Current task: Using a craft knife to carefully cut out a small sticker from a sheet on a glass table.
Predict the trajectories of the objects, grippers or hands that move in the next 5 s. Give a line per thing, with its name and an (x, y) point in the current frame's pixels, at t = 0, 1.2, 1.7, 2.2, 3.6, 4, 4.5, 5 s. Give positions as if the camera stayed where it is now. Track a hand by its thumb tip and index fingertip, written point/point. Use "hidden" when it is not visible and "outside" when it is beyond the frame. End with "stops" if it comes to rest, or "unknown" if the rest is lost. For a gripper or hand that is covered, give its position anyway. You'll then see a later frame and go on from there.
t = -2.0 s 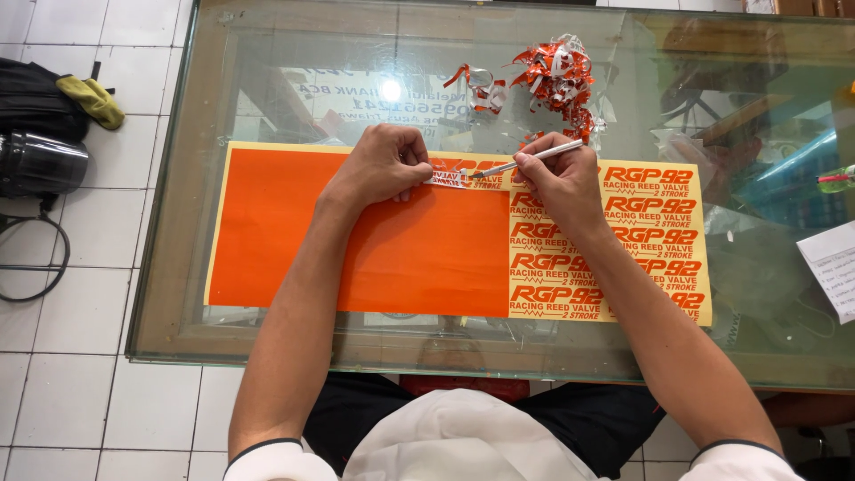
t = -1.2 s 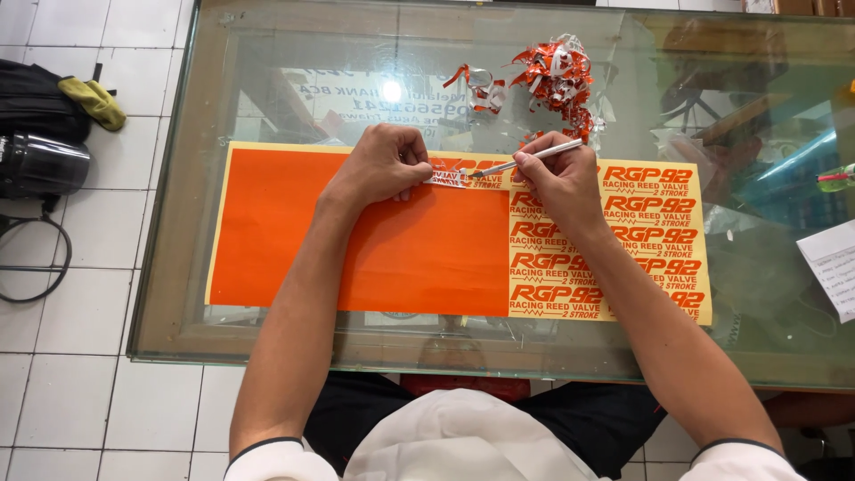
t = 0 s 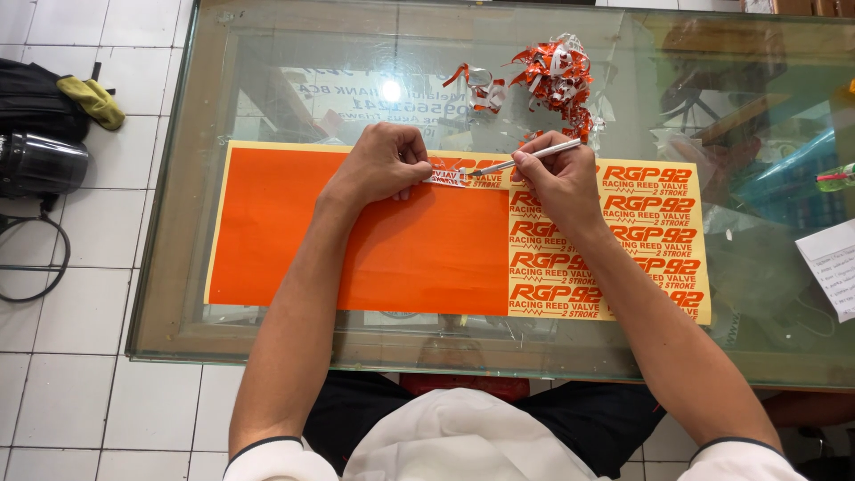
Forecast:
right hand: (518, 151)/(514, 155) (519, 152)/(516, 157) (518, 153)/(515, 157) (522, 152)/(519, 154) (515, 170)/(515, 168) stops

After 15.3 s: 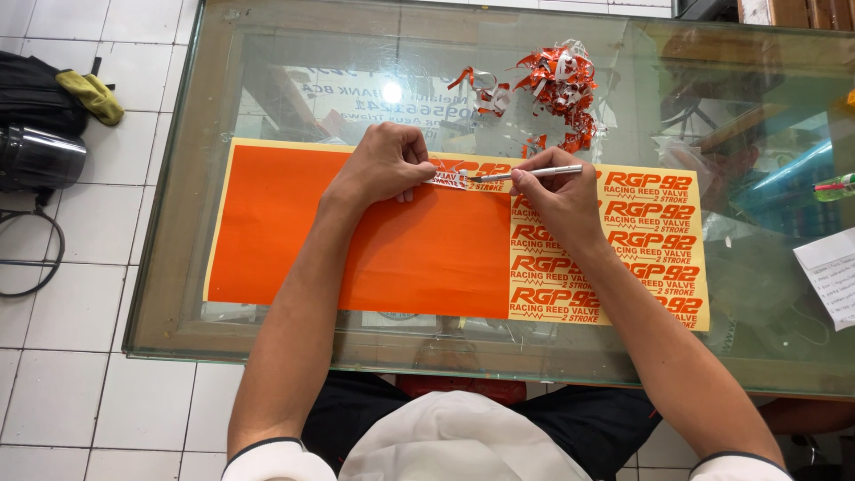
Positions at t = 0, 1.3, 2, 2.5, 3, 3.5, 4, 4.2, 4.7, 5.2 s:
silver craft knife: (526, 174) (533, 167) (535, 168) (534, 168) (533, 168) (534, 167) (534, 150) (536, 156) (541, 164) (542, 168)
right hand: (514, 170)/(512, 171) (522, 165)/(520, 166) (522, 166)/(522, 164) (522, 167)/(522, 167) (522, 168)/(522, 168) (522, 168)/(522, 166) (520, 152)/(518, 151) (524, 157)/(526, 157) (525, 166)/(525, 164) (526, 167)/(527, 166)

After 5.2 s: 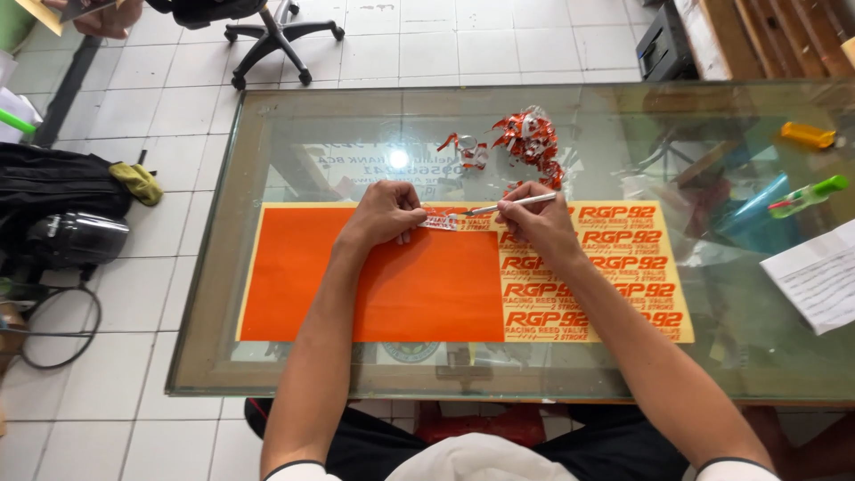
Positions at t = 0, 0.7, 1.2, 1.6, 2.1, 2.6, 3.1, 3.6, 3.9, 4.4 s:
silver craft knife: (513, 204) (508, 210) (507, 212) (506, 213) (506, 213) (504, 212) (505, 212) (507, 213) (513, 207) (482, 224)
right hand: (500, 205)/(501, 204) (490, 209)/(496, 208) (491, 212)/(496, 212) (489, 213)/(496, 214) (492, 215)/(497, 215) (490, 213)/(495, 215) (490, 214)/(495, 216) (490, 213)/(496, 216) (493, 206)/(496, 208) (476, 252)/(471, 243)

